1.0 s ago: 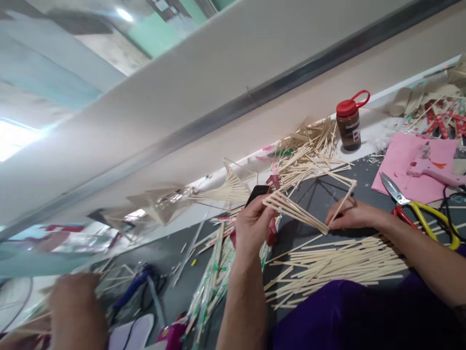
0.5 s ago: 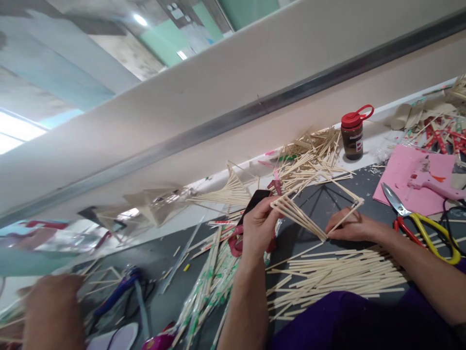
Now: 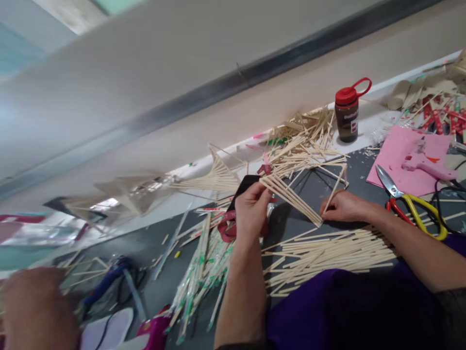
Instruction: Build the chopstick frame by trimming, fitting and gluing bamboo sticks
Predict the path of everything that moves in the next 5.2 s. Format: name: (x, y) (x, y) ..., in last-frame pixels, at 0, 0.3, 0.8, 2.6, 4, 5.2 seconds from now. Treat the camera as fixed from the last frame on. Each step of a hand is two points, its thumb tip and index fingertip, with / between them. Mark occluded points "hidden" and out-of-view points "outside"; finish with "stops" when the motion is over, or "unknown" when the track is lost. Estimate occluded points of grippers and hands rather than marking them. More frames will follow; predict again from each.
left hand: (275, 188)/(276, 182) (276, 187)/(270, 178) (305, 201)/(302, 196) (319, 213)/(313, 212) (291, 207)/(291, 208) (295, 218)/(294, 217)
right hand: (324, 219)/(321, 223) (325, 216)/(324, 221) (326, 214)/(325, 219) (329, 207)/(329, 211) (335, 206)/(338, 209) (332, 199)/(339, 203)

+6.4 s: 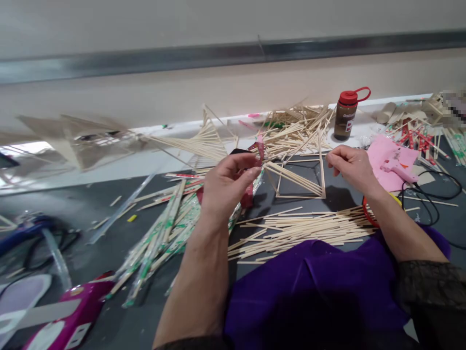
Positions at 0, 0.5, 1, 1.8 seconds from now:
left hand: (262, 171)/(257, 159) (270, 167)/(264, 148) (310, 224)/(315, 219) (311, 235)/(292, 211)
right hand: (327, 158)/(328, 166) (316, 169)/(311, 171) (319, 182)/(314, 175) (309, 197)/(316, 204)

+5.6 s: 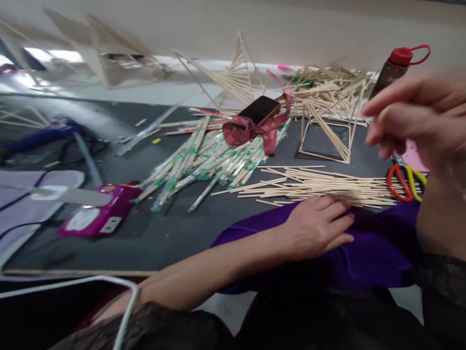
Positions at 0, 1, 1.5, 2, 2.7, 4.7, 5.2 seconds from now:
single bamboo stick: hidden hidden (362, 35) (324, 65) (292, 74) (321, 103) (319, 105)
left hand: (353, 245)/(349, 224) (346, 240)/(346, 218) (289, 143)/(295, 136) (323, 50)/(313, 46) (248, 34)/(247, 39) (304, 113)/(305, 89) (306, 114)/(306, 89)

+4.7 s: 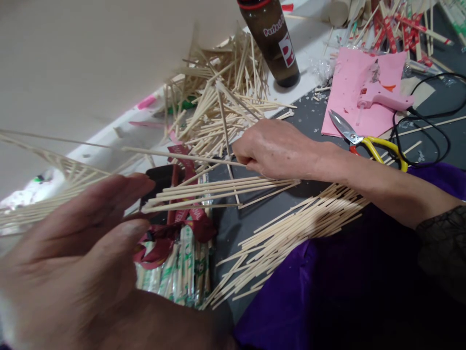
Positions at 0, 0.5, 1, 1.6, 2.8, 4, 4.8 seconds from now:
single bamboo stick: (188, 157) (191, 158) (197, 169) (198, 176) (203, 188) stops
left hand: (161, 217)/(119, 178) (167, 213)/(120, 180) (155, 216)/(112, 181) (107, 201)/(120, 179) (153, 195)/(146, 186) (157, 198)/(170, 188) (168, 193)/(171, 198)
right hand: (250, 154)/(249, 165) (251, 157)/(251, 168) (258, 167)/(258, 179) (263, 174)/(253, 186) unknown

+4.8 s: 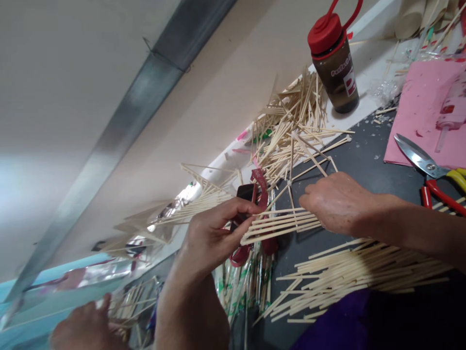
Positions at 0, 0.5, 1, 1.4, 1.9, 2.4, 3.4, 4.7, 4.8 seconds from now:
single bamboo stick: (278, 211) (276, 208) (242, 206) (248, 243) (263, 265) (288, 242) (172, 304) (157, 289) (136, 304)
left hand: (259, 217)/(260, 219) (242, 213)/(244, 214) (191, 233)/(188, 229) (184, 284)/(191, 279) (233, 301)/(235, 293) (272, 283)/(272, 274) (298, 347)/(299, 311) (284, 306)/(282, 282) (280, 309)/(278, 285)
right hand: (321, 205)/(316, 217) (304, 195)/(306, 203) (299, 169)/(306, 186) (296, 225)/(297, 218) (317, 225)/(320, 225) (310, 243)/(291, 216) (300, 326)/(307, 331) (285, 321)/(271, 320) (281, 327)/(267, 330)

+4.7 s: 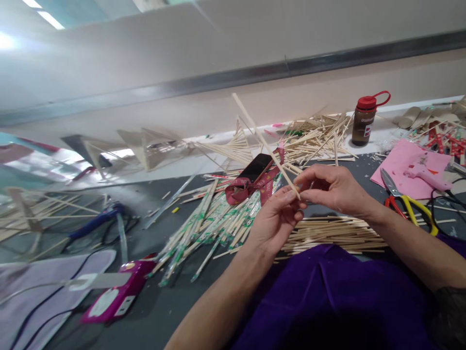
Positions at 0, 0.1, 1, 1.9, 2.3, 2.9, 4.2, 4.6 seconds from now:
single bamboo stick: (267, 146) (260, 145) (246, 132) (317, 171) (330, 177) (331, 177) (295, 146) (312, 142)
left hand: (300, 193)/(297, 190) (299, 192)/(295, 190) (297, 197)/(292, 193) (315, 215)/(312, 216) (320, 217)/(317, 219) (317, 216)/(312, 216) (313, 212)/(306, 209) (315, 208)/(309, 210)
right hand: (302, 195)/(295, 192) (301, 194)/(294, 192) (303, 201)/(293, 211) (353, 136)/(345, 133) (350, 135)/(340, 130) (351, 137)/(345, 138) (301, 204)/(308, 210) (351, 183)/(351, 189)

